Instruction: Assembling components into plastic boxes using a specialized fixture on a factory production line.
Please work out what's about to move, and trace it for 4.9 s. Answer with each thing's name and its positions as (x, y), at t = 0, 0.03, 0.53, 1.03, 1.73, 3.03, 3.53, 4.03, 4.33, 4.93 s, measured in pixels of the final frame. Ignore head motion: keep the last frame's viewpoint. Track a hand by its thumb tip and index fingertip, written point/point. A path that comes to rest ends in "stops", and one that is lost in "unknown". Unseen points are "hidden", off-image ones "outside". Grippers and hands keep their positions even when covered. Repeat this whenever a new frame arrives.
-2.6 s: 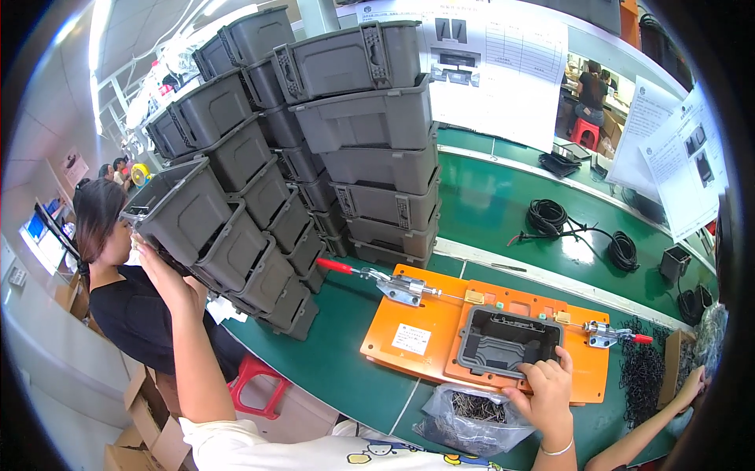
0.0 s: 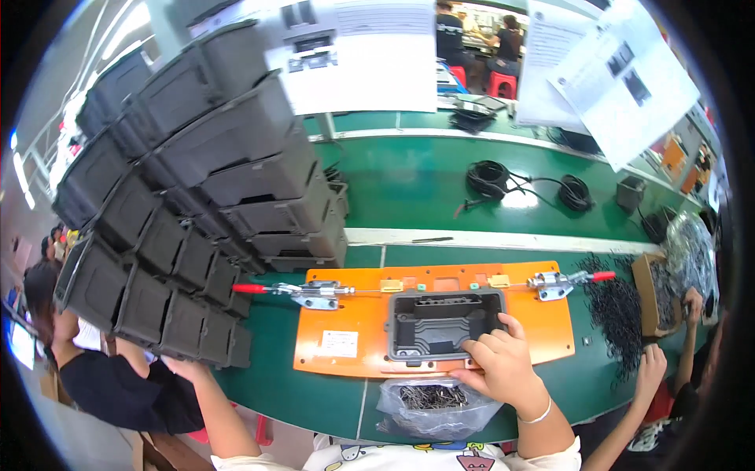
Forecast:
gray plastic box: (337, 198) (337, 198) (337, 198) (337, 198) (386, 178) (70, 235) (68, 233) hidden hidden hidden
left hand: (166, 344)/(162, 334) (168, 343)/(164, 334) (141, 393)/(137, 377) (411, 249)/(398, 220) (411, 194)/(421, 178) (40, 245)/(42, 212) (42, 227)/(45, 194) (348, 364)/(353, 354) (368, 361)/(370, 354) (369, 364)/(372, 355)
right hand: (453, 373)/(467, 351) (454, 373)/(467, 351) (441, 376)/(456, 354) (445, 377)/(459, 353) (447, 373)/(462, 352) (454, 366)/(466, 345) (447, 368)/(461, 347) (595, 304)/(601, 297) (571, 337)/(586, 331) (601, 330)/(597, 318)

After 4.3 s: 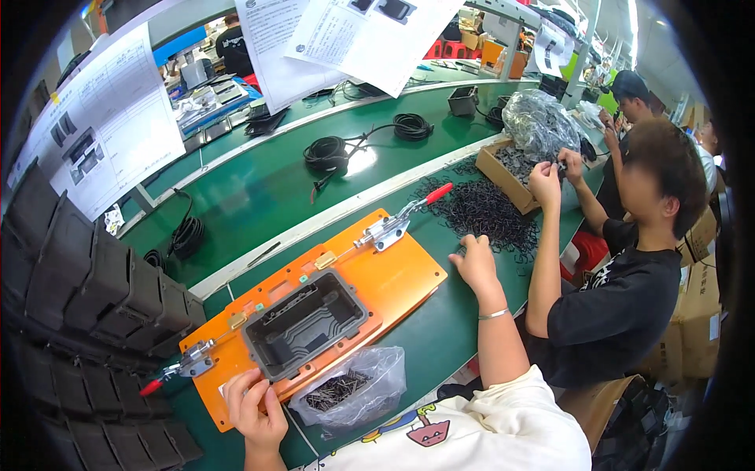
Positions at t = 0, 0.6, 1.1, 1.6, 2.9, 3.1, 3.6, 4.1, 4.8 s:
small gray plastic latch: (460, 250) (464, 241) (460, 246) (467, 251) hidden hidden hidden hidden (324, 259)
small gray plastic latch: hidden hidden hidden hidden hidden (450, 219) (359, 384) (321, 418) (244, 367)
left hand: (269, 390)/(264, 383) (273, 391)/(267, 383) (260, 388)/(259, 383) (262, 387)/(259, 378) (264, 391)/(262, 385) (265, 388)/(263, 382) (355, 410)/(335, 379) (316, 419)/(297, 414) (250, 374)/(238, 361)
right hand: (453, 257)/(465, 244) (475, 236)/(464, 229) (469, 237)/(457, 234) (480, 236)/(461, 237) (439, 213)/(443, 215) (453, 212)/(447, 217) (361, 375)/(355, 369) (351, 393)/(348, 380) (325, 257)/(322, 251)

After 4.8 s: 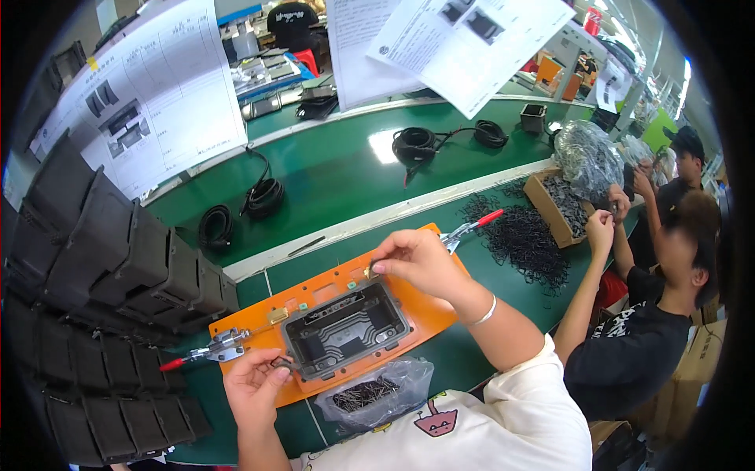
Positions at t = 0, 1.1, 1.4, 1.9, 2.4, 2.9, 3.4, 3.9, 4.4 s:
small gray plastic latch: (375, 270) (359, 273) stops
small gray plastic latch: (282, 364) (287, 306) (295, 307) stops
left hand: (285, 369)/(275, 356) (284, 307)/(281, 302) (297, 302)/(294, 301) (298, 312)/(294, 300) (313, 337)/(310, 317) (360, 415)/(361, 405) (357, 417)/(356, 413) (286, 340)/(285, 334) (238, 332)/(228, 317)
right hand: (376, 267)/(372, 260) (368, 351)/(365, 331) (362, 369)/(365, 353) (364, 327)/(365, 291) (371, 344)/(372, 320) (395, 396)/(388, 391) (390, 273)/(388, 267) (402, 288)/(394, 269) (320, 303)/(311, 284)

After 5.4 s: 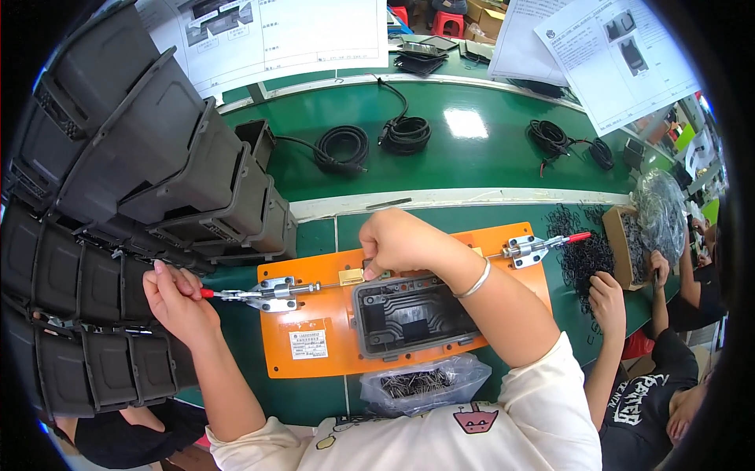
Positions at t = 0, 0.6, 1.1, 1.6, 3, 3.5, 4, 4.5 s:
gray plastic box: (415, 313) (415, 313) (415, 313) (418, 311) (426, 332) (422, 343) (431, 342) (435, 339)
small gray plastic latch: (453, 255) (453, 255) (453, 255) (446, 254) (494, 263) (500, 265) (497, 269) (508, 269)
small gray plastic latch: (372, 268) (374, 268) (367, 266) (360, 264) (380, 294) (351, 308) (408, 319) (382, 292)
red-handled toggle clamp: (260, 294) (298, 284) (264, 297) stops
left hand: (154, 261)/(168, 285) (305, 260)/(298, 276) (441, 286)/(423, 227) (441, 274)/(433, 236) (387, 372)/(349, 384) (380, 383)/(342, 387) (411, 391)/(377, 392) (376, 357)/(350, 361)
right hand: (370, 283)/(379, 264) (377, 263)/(383, 236) (596, 227)/(579, 229) (470, 232)/(482, 215) (482, 309)/(499, 310) (490, 316)/(486, 301) (488, 313)/(479, 297) (500, 327)/(505, 319)

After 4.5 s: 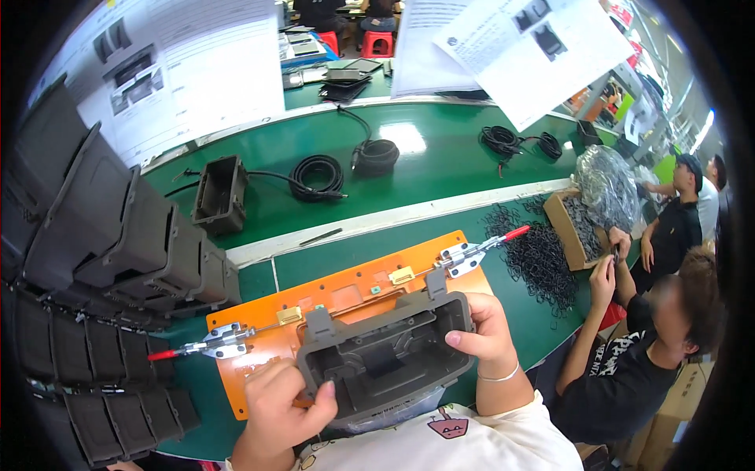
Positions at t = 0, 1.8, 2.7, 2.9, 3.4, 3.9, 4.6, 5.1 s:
gray plastic box: (387, 358) (476, 146) stops
gray plastic box: (219, 194) (219, 194) (219, 194) (219, 194) (265, 173) (357, 177) (399, 341) (395, 373)
left hand: (326, 385)/(302, 393) (353, 348)/(330, 344) (334, 291)/(313, 274) (307, 232)/(288, 207) (288, 199)/(259, 180) (309, 239)/(318, 211) (328, 389)/(350, 363) (363, 406)/(356, 361)
right hand: (444, 337)/(447, 328) (580, 467)/outside (568, 470)/outside (564, 464)/outside (562, 451)/outside (561, 460)/outside (459, 459)/(425, 453) (373, 385)/(369, 349)

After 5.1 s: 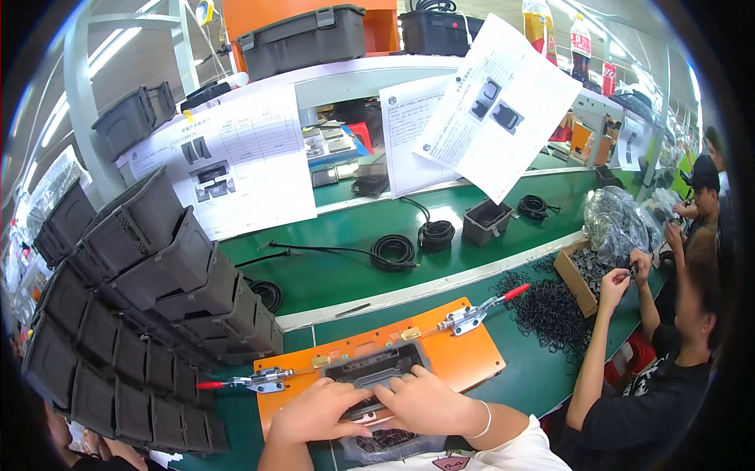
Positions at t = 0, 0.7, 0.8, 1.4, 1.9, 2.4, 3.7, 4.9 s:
small gray plastic latch: hidden hidden hidden hidden hidden hidden (493, 375) (399, 333)
left hand: (374, 435)/(372, 400) outside outside outside outside (415, 461)/outside (409, 408)/(400, 377) (420, 409)/(406, 372)
right hand: (387, 425)/(385, 394) (384, 432)/(380, 409) (384, 431)/(380, 408) (384, 432)/(379, 407) (384, 431)/(379, 407) (384, 429)/(377, 406) (496, 372)/(496, 365) (399, 331)/(398, 323)

